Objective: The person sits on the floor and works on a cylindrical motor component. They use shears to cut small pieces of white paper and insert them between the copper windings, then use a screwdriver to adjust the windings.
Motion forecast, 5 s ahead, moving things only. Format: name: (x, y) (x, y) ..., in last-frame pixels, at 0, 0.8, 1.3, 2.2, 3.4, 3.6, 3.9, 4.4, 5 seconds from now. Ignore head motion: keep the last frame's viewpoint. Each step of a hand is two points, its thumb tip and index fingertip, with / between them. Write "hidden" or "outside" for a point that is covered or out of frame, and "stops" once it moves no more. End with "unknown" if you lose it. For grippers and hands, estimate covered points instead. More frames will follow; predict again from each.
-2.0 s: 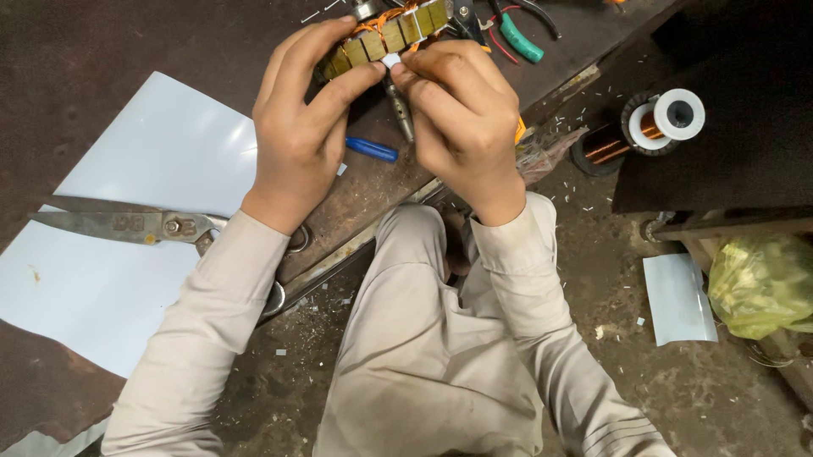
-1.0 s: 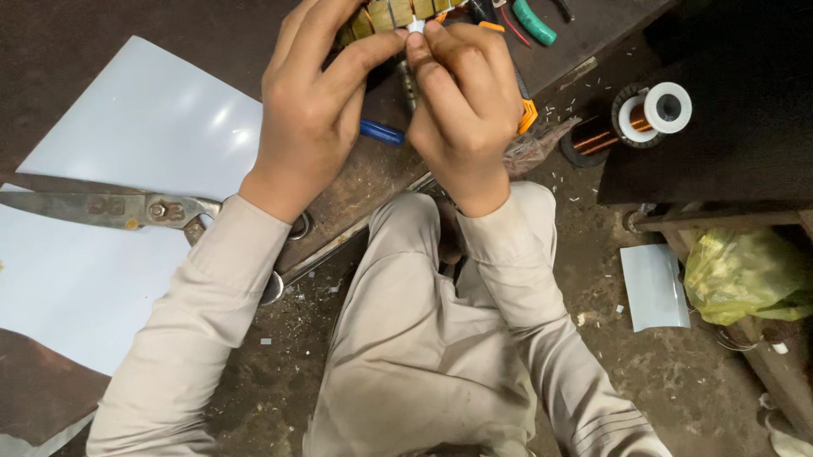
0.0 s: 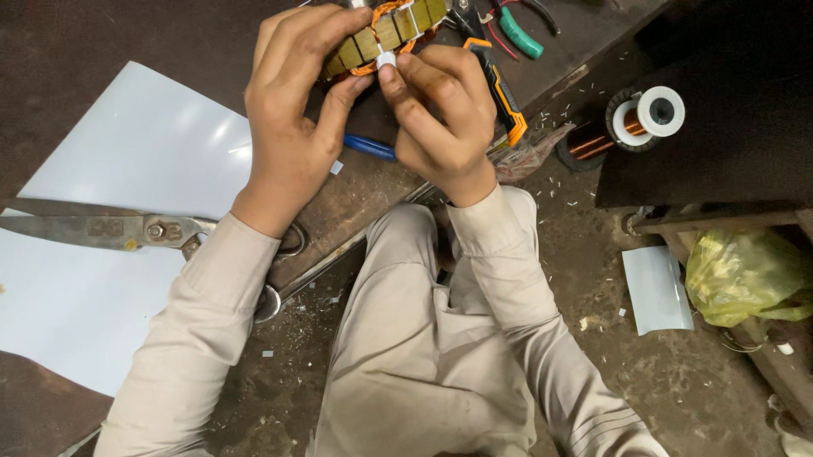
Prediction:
motor stator with copper windings: (385, 34) (374, 45) (382, 54) (377, 57) (376, 93) (382, 90) (377, 87) (380, 105) (373, 90)
small white paper piece: (386, 60) (384, 68) (385, 74) (371, 58) (363, 81) (371, 78) (376, 69) (387, 73) (409, 65)
left hand: (368, 70)/(360, 24) (393, 82)/(350, 30) (383, 87)/(353, 26) (381, 76)/(353, 33) (371, 105)/(336, 50) (369, 111)/(336, 47) (353, 107)/(326, 47) (368, 127)/(336, 73) (382, 124)/(364, 77)
right hand: (383, 74)/(389, 75) (388, 88)/(411, 3) (374, 114)/(386, 12) (366, 96)/(381, 17) (367, 119)/(375, 41) (370, 120)/(383, 39) (380, 95)/(382, 36) (394, 99)/(377, 44) (396, 100)/(402, 20)

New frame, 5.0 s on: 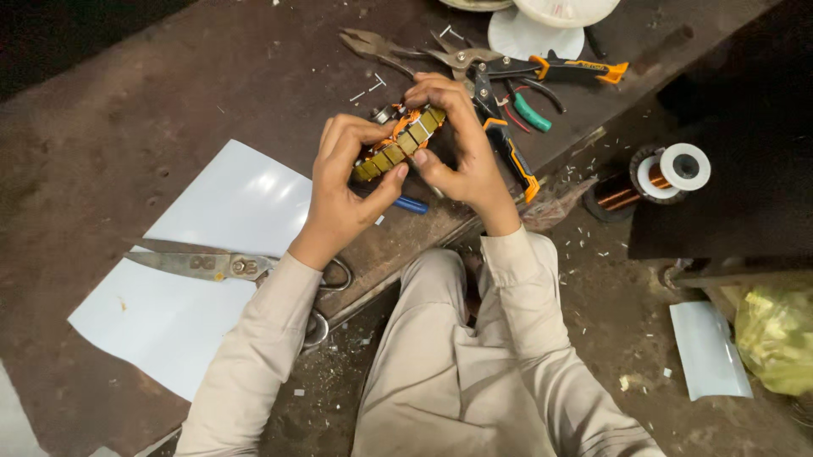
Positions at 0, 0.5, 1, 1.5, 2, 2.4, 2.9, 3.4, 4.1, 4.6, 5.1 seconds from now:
motor stator with copper windings: (400, 145) (390, 189) (364, 205) stops
large metal shears: (241, 267) (241, 267) (242, 258) (305, 274) (280, 349) (277, 353) (278, 354) (276, 353) (250, 293) (208, 316) (208, 316)
small white paper piece: hidden hidden hidden hidden hidden hidden hidden (191, 382) (195, 420) (236, 406) (252, 408)
left hand: (403, 171)/(389, 138) (396, 208)/(375, 157) (299, 399)/(250, 374) (273, 388)/(262, 381) (182, 383)/(173, 371) (195, 388)/(175, 377) (199, 394)/(179, 383) (200, 394)/(178, 381) (203, 432)/(180, 415) (235, 418)/(221, 399) (245, 429)/(240, 409)
right hand: (413, 153)/(417, 96) (468, 218)/(446, 200) (316, 356)/(310, 331) (353, 355)/(362, 326) (344, 414)/(348, 386) (327, 415)/(331, 396) (325, 419)/(323, 399) (330, 410)/(330, 396) (282, 328)/(295, 302) (260, 425)/(252, 399) (263, 407)/(249, 393)

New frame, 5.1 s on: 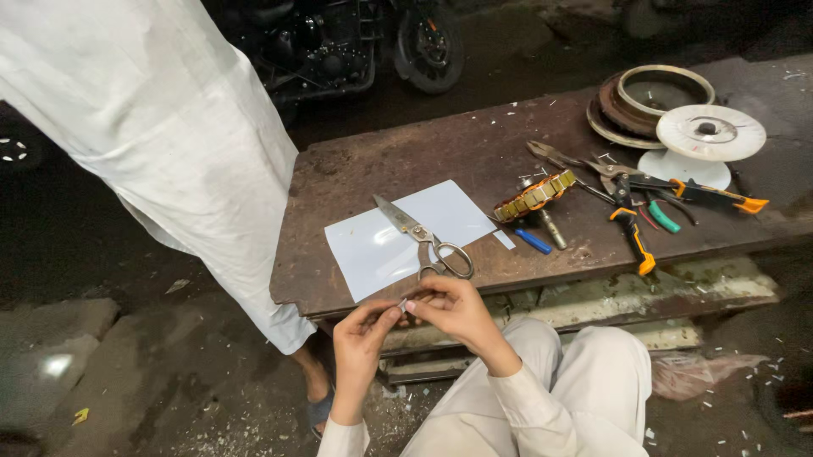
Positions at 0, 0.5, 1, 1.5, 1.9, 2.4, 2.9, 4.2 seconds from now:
left hand: (394, 313)/(397, 303) (394, 311)/(394, 304) (391, 304)/(391, 298) (387, 306)/(383, 290) (389, 305)/(390, 295) stops

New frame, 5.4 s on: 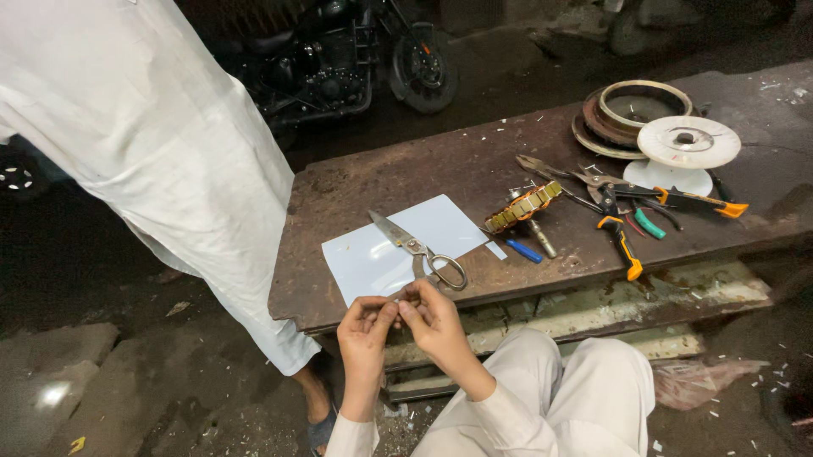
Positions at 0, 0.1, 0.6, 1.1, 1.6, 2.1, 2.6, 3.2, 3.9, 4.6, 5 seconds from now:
small white paper piece: (396, 301) (402, 296) (548, 247) (539, 227) (533, 225) (532, 228) (531, 232) (529, 231) (527, 228) (532, 229) (535, 227)
left hand: (392, 306)/(389, 303) (396, 301)/(393, 296) (512, 254)/(501, 218) (519, 237)/(520, 210) (518, 237)/(516, 216) (517, 237)/(515, 217) (519, 235)/(517, 213) (517, 235)/(515, 214) (521, 236)/(517, 215) (525, 236)/(523, 211) (528, 236)/(526, 209)
right hand: (399, 305)/(401, 303) (405, 302)/(405, 295) (549, 251)/(555, 244) (548, 229)/(553, 225) (541, 233)/(543, 225) (544, 237)/(542, 228) (546, 244)/(537, 232) (532, 239)/(533, 238) (529, 239)/(526, 231) (535, 244)/(532, 233) (537, 244)/(534, 229)

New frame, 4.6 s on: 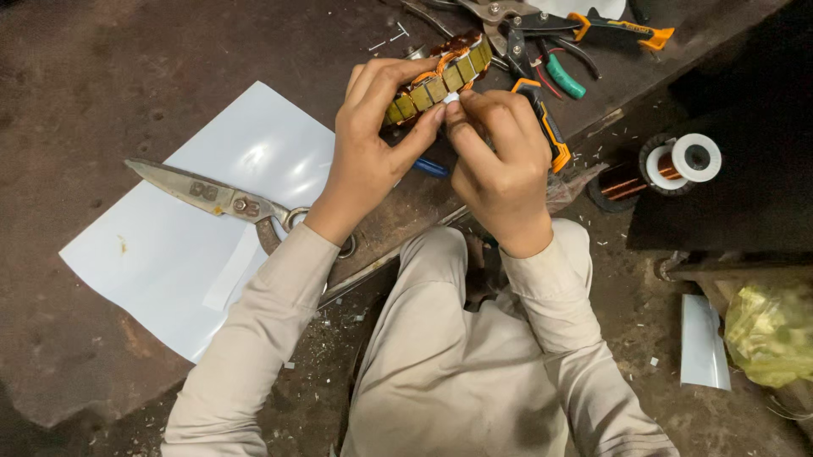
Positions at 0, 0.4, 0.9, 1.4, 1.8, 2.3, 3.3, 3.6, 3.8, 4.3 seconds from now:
right hand: (459, 123)/(456, 109) (463, 122)/(458, 100) (472, 118)/(467, 102) (493, 110)/(481, 97) (489, 113)/(479, 103) (464, 105)/(467, 100) (464, 112)/(450, 89) (457, 111)/(453, 101) (456, 111)/(453, 101) (459, 106)/(468, 107)

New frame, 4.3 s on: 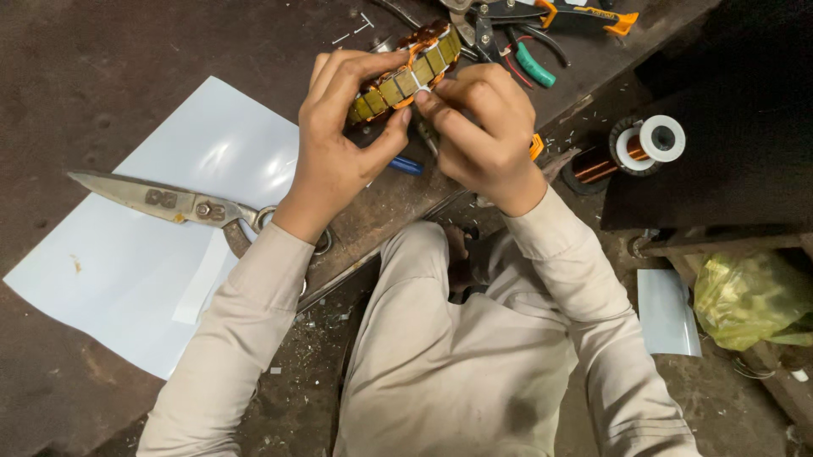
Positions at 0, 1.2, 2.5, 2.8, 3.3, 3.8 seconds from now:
motor stator with copper windings: (405, 76) (384, 106) (395, 80) stops
blue-handled screwdriver: (405, 165) (405, 165) (395, 159) (481, 100) (511, 113) (483, 121)
small white paper piece: (419, 84) (389, 106) (417, 68) (416, 60) (417, 61) (422, 56)
left hand: (402, 112)/(398, 63) (400, 129)/(366, 87) (407, 107)/(372, 63) (400, 106)/(373, 62) stops
right hand: (422, 100)/(431, 101) (395, 147)/(398, 64) (411, 178)/(411, 151) (477, 126)/(507, 98) (506, 132)/(562, 98) (462, 132)/(522, 107)

